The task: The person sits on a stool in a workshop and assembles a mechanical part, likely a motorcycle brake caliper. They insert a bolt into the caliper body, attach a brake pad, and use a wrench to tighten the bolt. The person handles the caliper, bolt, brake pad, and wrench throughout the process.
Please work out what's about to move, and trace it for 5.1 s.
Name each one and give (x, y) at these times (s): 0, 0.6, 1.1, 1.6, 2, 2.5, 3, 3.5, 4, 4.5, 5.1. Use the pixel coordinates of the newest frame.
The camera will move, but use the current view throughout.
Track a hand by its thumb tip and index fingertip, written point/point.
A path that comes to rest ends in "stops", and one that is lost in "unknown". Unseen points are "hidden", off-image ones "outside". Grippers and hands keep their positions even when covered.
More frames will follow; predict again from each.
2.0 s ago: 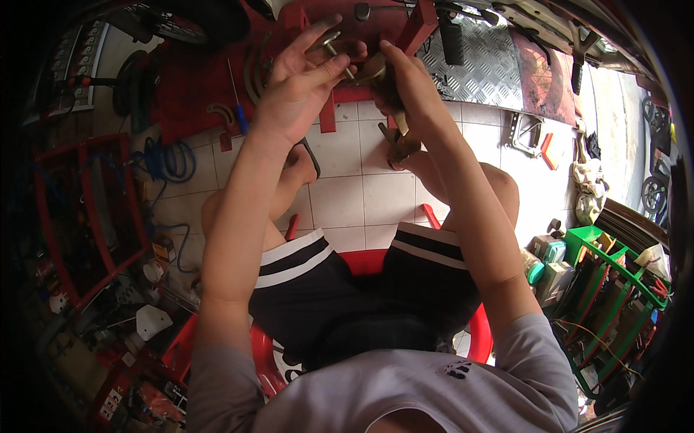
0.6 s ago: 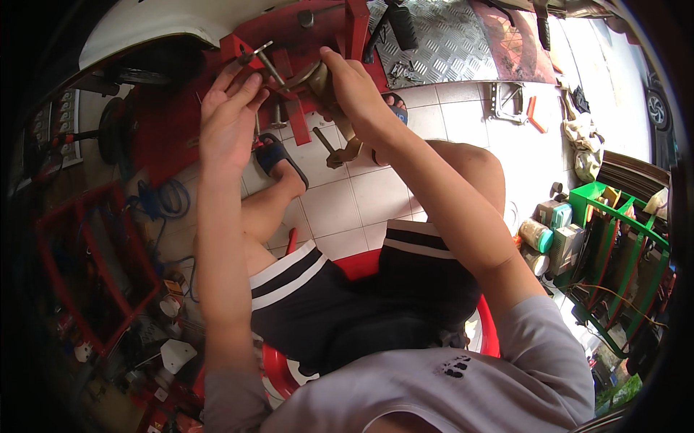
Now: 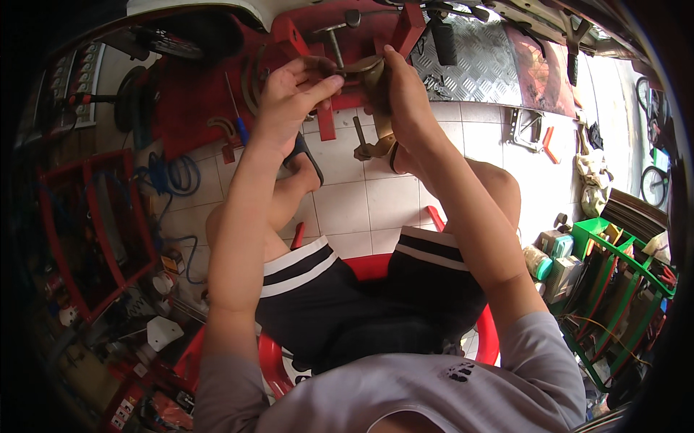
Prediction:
brass-colored metal bracket: (378, 106) (373, 97) (374, 94) (375, 83) (375, 88) (383, 84) (389, 89) (394, 86) (392, 89) (390, 99) (394, 80)
bolt with brass star knob: (333, 36) (335, 29) (337, 29) (346, 31) (344, 31) (369, 53) (372, 60) (382, 56) (377, 61) (366, 80) (381, 42)
left hand: (335, 79)/(333, 64) (338, 70)/(349, 61) (330, 70)/(349, 72) (334, 75)/(352, 70) (336, 77)/(350, 62) (347, 77)/(369, 83) (351, 92)/(371, 61) (353, 80)/(381, 90) (354, 90)/(375, 74) (346, 80)/(367, 70) (350, 77)/(378, 73)
right hand: (386, 50)/(361, 74) (395, 49)/(360, 63) (398, 47)/(366, 58) (386, 48)/(367, 65) (380, 50)/(367, 69) (397, 61)/(384, 72) (402, 61)/(385, 75) (406, 57)/(388, 71) (404, 58)/(388, 73) (398, 57)/(385, 73) (410, 50)/(392, 62)

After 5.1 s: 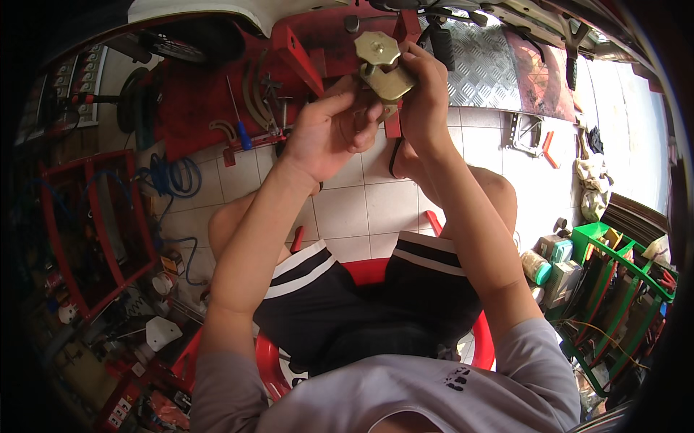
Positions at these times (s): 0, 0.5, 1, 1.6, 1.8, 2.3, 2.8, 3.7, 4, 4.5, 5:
brass-colored metal bracket: (389, 87) (385, 92) (384, 95) (384, 92) (384, 100) (383, 94) (385, 98) (399, 86) (401, 85) (393, 93) (381, 95)
bolt with brass star knob: (376, 49) (367, 60) (364, 65) (367, 60) (359, 82) (360, 68) (359, 77) (387, 55) (389, 54) (376, 68) (341, 86)
left hand: (346, 84)/(373, 80) (344, 81)/(370, 86) (346, 83)/(373, 87) (342, 88)/(371, 90) (339, 84)/(366, 86) (342, 93)/(370, 92) (340, 87)/(366, 86) (364, 100)/(377, 78) (356, 82)/(385, 89) (357, 86)/(374, 94) (354, 93)/(343, 85)
right hand: (405, 57)/(388, 69) (399, 58)/(385, 72) (397, 59)/(383, 74) (401, 57)/(385, 70) (398, 59)/(383, 73) (401, 54)/(388, 74) (398, 56)/(386, 75) (417, 50)/(400, 68) (419, 49)/(402, 68) (408, 54)/(397, 72) (387, 61)/(385, 74)

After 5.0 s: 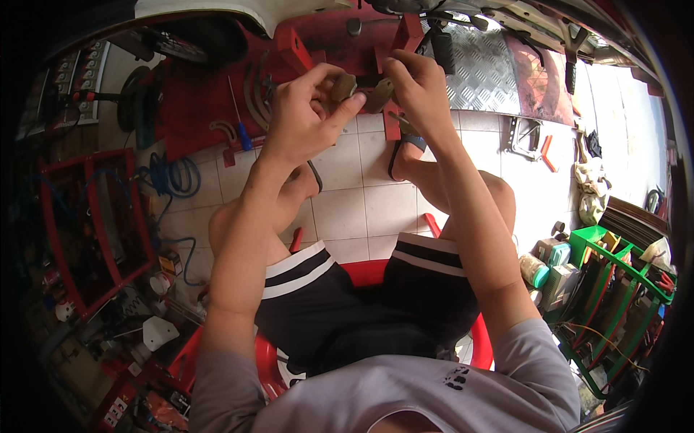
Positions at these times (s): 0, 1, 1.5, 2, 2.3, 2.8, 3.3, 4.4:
brass-colored metal bracket: (383, 97) (376, 111) (376, 110) (375, 109) (373, 109) (373, 109) (396, 106) (388, 115)
bolt with brass star knob: (344, 88) (358, 106) (353, 107) (348, 108) (349, 101) (351, 89) (352, 78) (359, 68)
left hand: (357, 95)/(346, 87) (342, 88)/(360, 91) (340, 86)/(350, 81) (344, 82)/(354, 75) (337, 78)/(356, 70) (336, 77)/(357, 68) (349, 98)/(337, 79) (359, 95)/(344, 59)
right hand: (389, 64)/(387, 76) (381, 71)/(389, 95) (382, 71)/(387, 97) (382, 71)/(387, 96) (382, 72)/(385, 96) (381, 72)/(386, 94) (392, 53)/(386, 85) (394, 54)/(371, 75)

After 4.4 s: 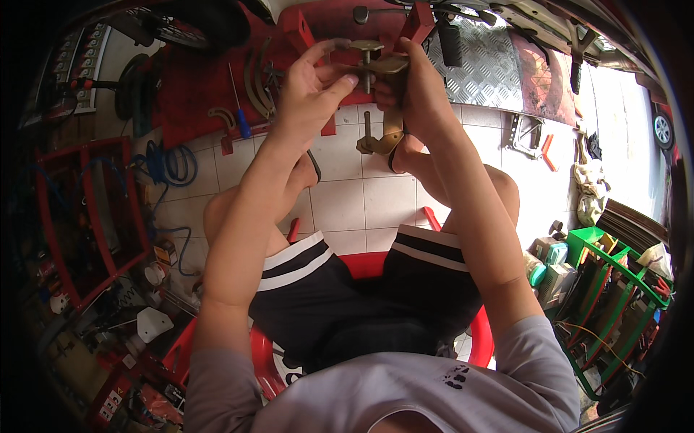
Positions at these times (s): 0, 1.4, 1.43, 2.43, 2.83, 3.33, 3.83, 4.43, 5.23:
brass-colored metal bracket: (394, 103) (392, 103) (392, 103) (393, 103) (392, 104) (394, 103) (394, 103) (394, 102) (384, 88)
bolt with brass star knob: (367, 54) (364, 56) (364, 56) (362, 60) (361, 60) (365, 60) (364, 59) (364, 60) (358, 84)
left hand: (366, 81)/(351, 44) (364, 84)/(357, 41) (362, 84)/(358, 42) (363, 87)/(357, 39) (366, 90)/(355, 43) (365, 87)/(360, 41) (367, 87)/(358, 45) (366, 88)/(358, 44) (357, 96)/(358, 73)

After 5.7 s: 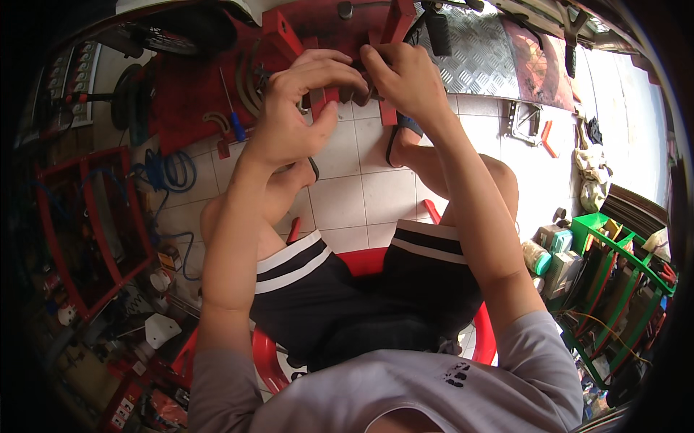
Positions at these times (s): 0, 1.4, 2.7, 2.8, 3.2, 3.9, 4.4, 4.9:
brass-colored metal bracket: (365, 89) (367, 89) (368, 88) (370, 86) (384, 86) (392, 90) (393, 90) (403, 87)
bolt with brass star knob: (346, 89) (353, 91) (352, 87) (352, 85) (356, 83) (361, 87) (360, 88) (393, 59)
left hand: (352, 99)/(351, 75) (341, 64)/(346, 54) (355, 88)/(347, 83) (356, 92)/(350, 81) (348, 99)/(351, 74) (353, 104)/(358, 73) (363, 104)/(358, 72) (381, 114)/(373, 101)
right hand: (366, 49)/(374, 72) (369, 51)/(385, 76) (369, 60)/(375, 69) (371, 57)/(375, 67) (385, 42)/(377, 70) (379, 39)/(370, 58) (379, 40)/(371, 54) (419, 21)/(398, 33)

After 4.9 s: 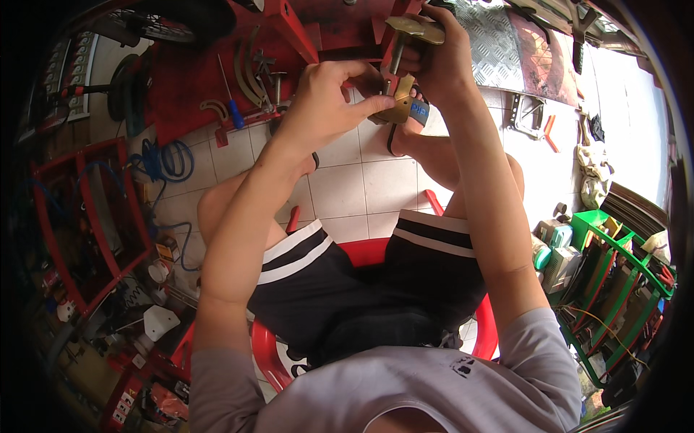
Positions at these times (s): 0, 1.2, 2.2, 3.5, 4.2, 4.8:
brass-colored metal bracket: (410, 74) (404, 75) (397, 67) (379, 72) (409, 49) (544, 81)
bolt with brass star knob: (399, 45) (399, 34) (370, 36) (340, 47) (378, 25) (566, 87)
left hand: (386, 100)/(378, 87) (389, 98)/(392, 91) (362, 82)/(363, 77) (360, 60)/(355, 81) (397, 98)/(374, 104) (374, 131)/(359, 126)
right hand: (427, 7)/(405, 19) (410, 18)/(395, 35) (414, 14)/(385, 25) (386, 24)/(361, 41) (409, 14)/(394, 36) (559, 67)/(548, 71)

